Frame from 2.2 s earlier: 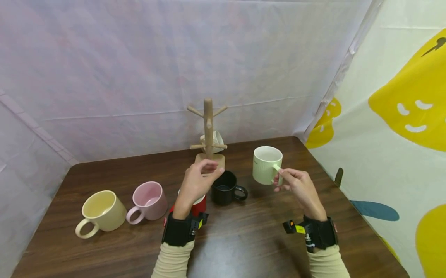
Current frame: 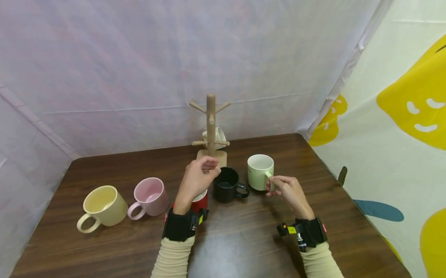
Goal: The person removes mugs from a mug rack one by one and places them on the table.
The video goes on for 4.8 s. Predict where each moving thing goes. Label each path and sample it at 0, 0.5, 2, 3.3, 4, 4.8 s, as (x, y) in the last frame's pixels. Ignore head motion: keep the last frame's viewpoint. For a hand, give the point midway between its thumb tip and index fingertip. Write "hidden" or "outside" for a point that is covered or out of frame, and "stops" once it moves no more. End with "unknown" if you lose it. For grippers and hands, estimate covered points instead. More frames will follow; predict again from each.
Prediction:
right hand: (266, 179) (267, 182) (269, 189) (270, 191) (273, 188) (280, 174)

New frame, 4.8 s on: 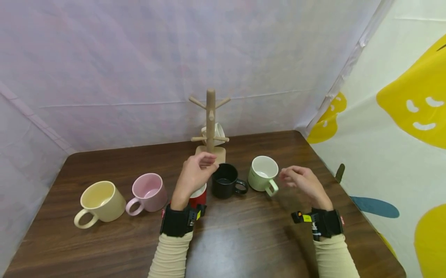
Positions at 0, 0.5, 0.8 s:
right hand: (279, 171) (267, 152) (254, 149)

